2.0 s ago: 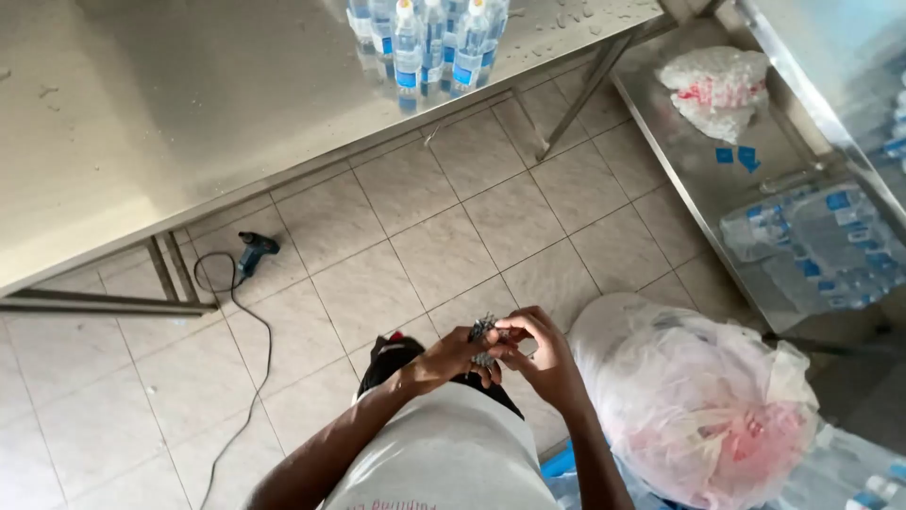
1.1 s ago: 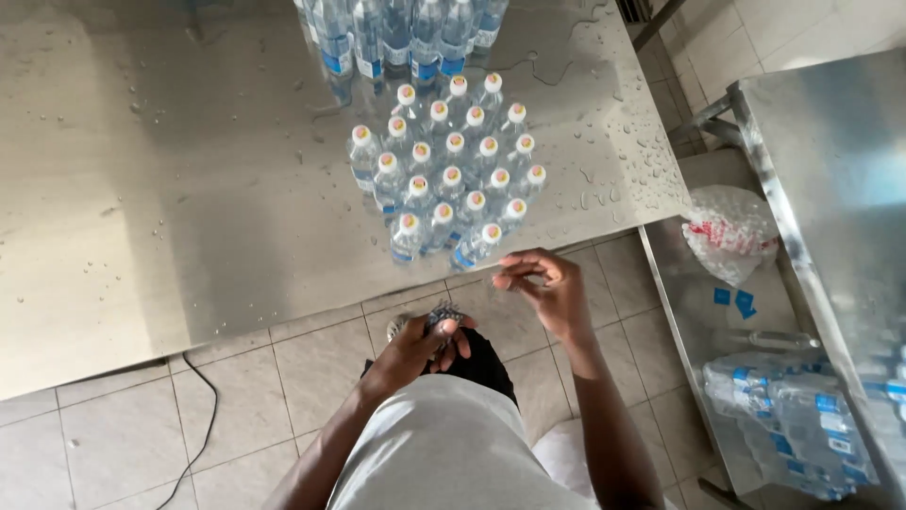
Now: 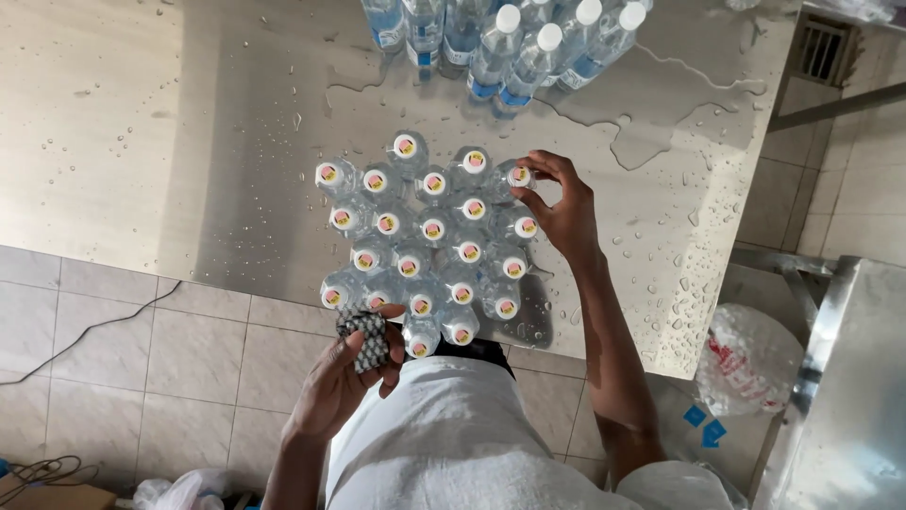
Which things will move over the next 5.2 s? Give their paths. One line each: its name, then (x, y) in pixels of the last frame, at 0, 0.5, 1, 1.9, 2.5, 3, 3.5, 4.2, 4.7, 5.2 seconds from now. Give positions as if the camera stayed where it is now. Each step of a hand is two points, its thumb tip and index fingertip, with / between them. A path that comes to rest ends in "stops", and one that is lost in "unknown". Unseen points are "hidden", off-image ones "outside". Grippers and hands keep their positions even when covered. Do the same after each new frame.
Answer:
bunch of patterned plastic cap seals: (367, 340) (374, 313) (335, 327) (322, 281) (337, 272) (335, 275) (337, 281) (322, 284) (324, 285) (277, 280)
clear plastic cap seal: hidden hidden hidden (447, 126) (443, 152) (458, 156) stops
clear plastic cap seal: hidden hidden hidden hidden hidden hidden hidden hidden (334, 259) (364, 127)
left hand: (356, 334)/(399, 311) (364, 302)/(414, 290) (328, 312)/(380, 332) (315, 264)/(363, 287) (329, 259)/(376, 254) (326, 263)/(373, 256) (326, 264)/(378, 264) (319, 262)/(359, 294) (317, 267)/(359, 297) (262, 256)/(320, 282)
right hand: (513, 191)/(532, 154) (473, 227)/(486, 188) (332, 328)/(336, 312) (451, 118)/(451, 105) (452, 175)/(441, 160) (466, 175)/(470, 167) (464, 174)/(453, 155) (336, 290)/(333, 259) (343, 266)/(341, 242) (375, 119)/(361, 107)

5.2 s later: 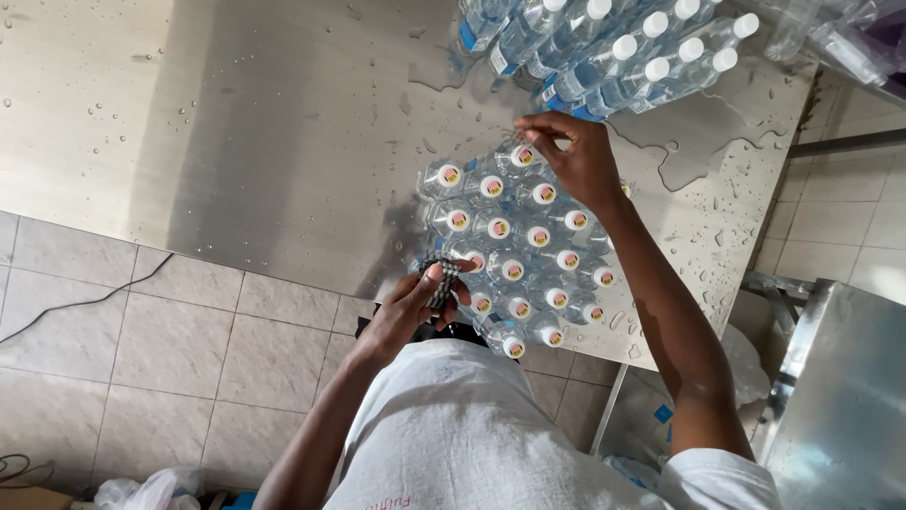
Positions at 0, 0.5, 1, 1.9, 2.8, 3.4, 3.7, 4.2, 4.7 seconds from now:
bunch of patterned plastic cap seals: (442, 282) (450, 285) (451, 284) (392, 281) (388, 284) (390, 281) (403, 290) (426, 307) (405, 298)
clear plastic cap seal: (515, 139) (523, 156) stops
clear plastic cap seal: hidden hidden hidden (424, 157) (447, 182) stops
clear plastic cap seal: hidden hidden hidden hidden hidden hidden hidden (436, 290) (486, 175)
left hand: (438, 258)/(476, 286) (448, 261)/(481, 295) (446, 264)/(485, 283) (382, 267)/(426, 264) (376, 266)/(426, 273) (375, 269)/(423, 267) (393, 270)/(437, 287) (427, 289)/(453, 321) (401, 273)/(441, 307)
right hand: (528, 133)/(517, 121) (523, 171)/(523, 138) (464, 280)/(461, 245) (431, 145)/(423, 135) (448, 195)/(447, 182) (448, 196)/(432, 152) (401, 309)/(400, 268) (441, 303)/(443, 277) (490, 170)/(487, 159)

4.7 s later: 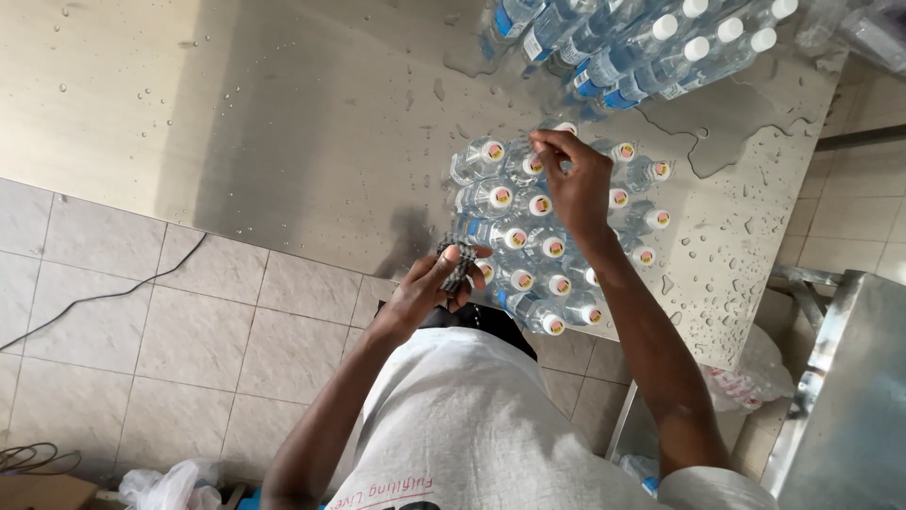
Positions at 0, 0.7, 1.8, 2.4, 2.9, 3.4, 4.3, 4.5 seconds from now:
bunch of patterned plastic cap seals: (456, 265) (451, 267) (482, 283) (480, 268) (470, 267) (488, 276) (483, 282) (481, 282)
clear plastic cap seal: (532, 147) (539, 165) stops
clear plastic cap seal: hidden hidden hidden (589, 144) (583, 169) stops
left hand: (454, 240)/(489, 275) (453, 239)/(484, 280) (488, 258)/(504, 306) (483, 239)/(513, 285) (467, 244)/(501, 261) (486, 254)/(511, 297) (486, 262)/(513, 278) (484, 262)/(511, 277)
right hand: (535, 144)/(532, 132) (532, 174)/(544, 159) (498, 276)/(501, 249) (600, 147)/(601, 128) (583, 178)/(592, 169) (511, 279)/(523, 228) (630, 193)/(629, 177) (615, 209)/(625, 195)

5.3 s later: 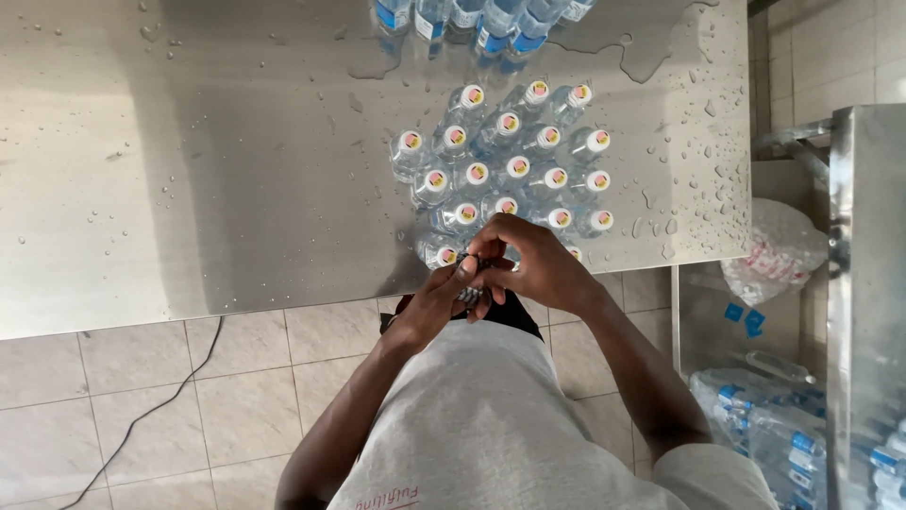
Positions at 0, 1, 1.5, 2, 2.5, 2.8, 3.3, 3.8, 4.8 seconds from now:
bunch of patterned plastic cap seals: (470, 282) (566, 243) (600, 253) (594, 276) (555, 290) (534, 291) (555, 266) (576, 248) (461, 279)
clear plastic cap seal: hidden hidden hidden hidden (569, 200) (554, 168) stops
left hand: (470, 255)/(507, 286) (563, 222)/(595, 249) (591, 240)/(626, 252) (593, 251)/(623, 281) (552, 271)/(587, 294) (525, 274)/(562, 287) (548, 245)/(585, 269) (567, 231)/(605, 257) (452, 265)/(479, 255)
right hand: (472, 285)/(475, 251) (615, 127)/(603, 117) (601, 151)/(612, 112) (596, 270)/(589, 241) (594, 203)/(585, 177) (567, 167)/(548, 156) (557, 190)/(566, 181) (563, 201)/(577, 168) (512, 144)/(499, 131)

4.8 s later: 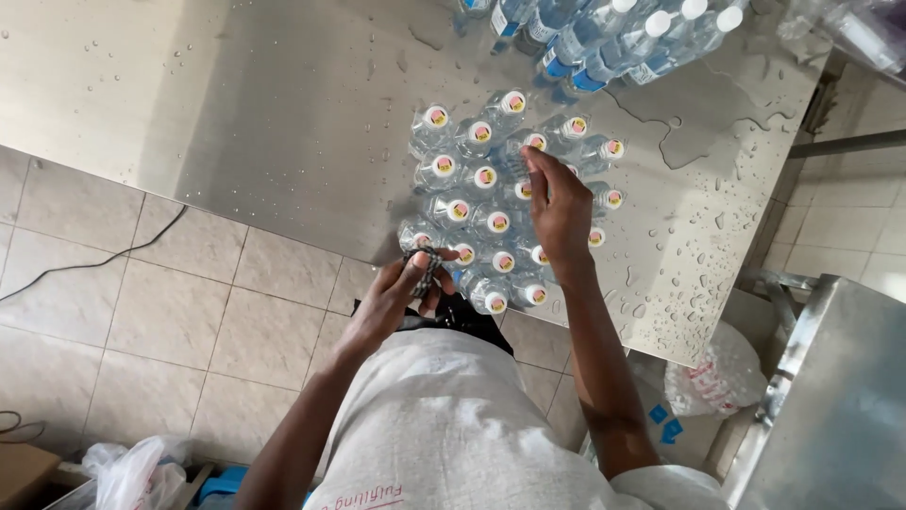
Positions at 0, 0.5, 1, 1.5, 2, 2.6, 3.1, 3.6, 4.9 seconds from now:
bunch of patterned plastic cap seals: (425, 272) (413, 245) (420, 243) (428, 248) (461, 233) (415, 271) (387, 273) (357, 261) (365, 252)
clear plastic cap seal: (521, 160) (527, 183) (525, 183) (526, 188) (526, 188) (526, 188) (526, 188) hidden hidden
clear plastic cap seal: hidden hidden hidden hidden hidden hidden (415, 245) (479, 168) (481, 174)
left hand: (422, 254)/(452, 257) (413, 227)/(448, 244) (422, 219)/(457, 236) (426, 225)/(458, 234) (460, 206)/(496, 222) (417, 246)/(453, 286) (385, 251)/(408, 301) (352, 237)/(389, 282) (363, 230)/(398, 268)
right hand: (531, 168)/(524, 150) (533, 185)/(532, 175) (522, 199)/(534, 175) (523, 200)/(537, 159) (521, 198)/(514, 180) (419, 271)/(415, 234) (421, 253)/(426, 221) (487, 165)/(477, 152) (479, 181)/(485, 152)

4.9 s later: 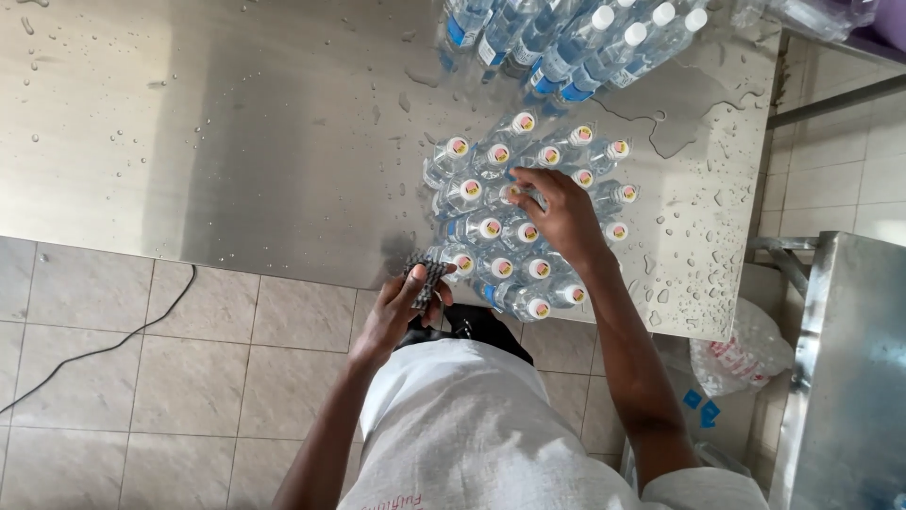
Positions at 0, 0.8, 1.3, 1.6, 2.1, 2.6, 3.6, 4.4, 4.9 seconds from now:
bunch of patterned plastic cap seals: (423, 282) (465, 288) (499, 300) (456, 290) (411, 272) (378, 283) (392, 284) (459, 298) (509, 292)
clear plastic cap seal: hidden hidden hidden (493, 272) (487, 186) (459, 169) (469, 186) stops
clear plastic cap seal: hidden hidden hidden hidden hidden hidden hidden (480, 279) (639, 215)
left hand: (420, 261)/(454, 291) (462, 274)/(476, 306) (503, 284)/(514, 306) (460, 276)/(471, 294) (407, 251)/(442, 282) (367, 270)/(404, 268) (383, 266)/(420, 266) (465, 276)/(482, 315) (514, 268)/(530, 310)
right hand: (510, 200)/(512, 173) (477, 296)/(476, 232) (526, 306)/(537, 265) (498, 289)/(501, 266) (489, 187)/(498, 173) (461, 162)/(453, 155) (472, 198)/(468, 169) (478, 294)/(483, 260) (654, 221)/(656, 207)

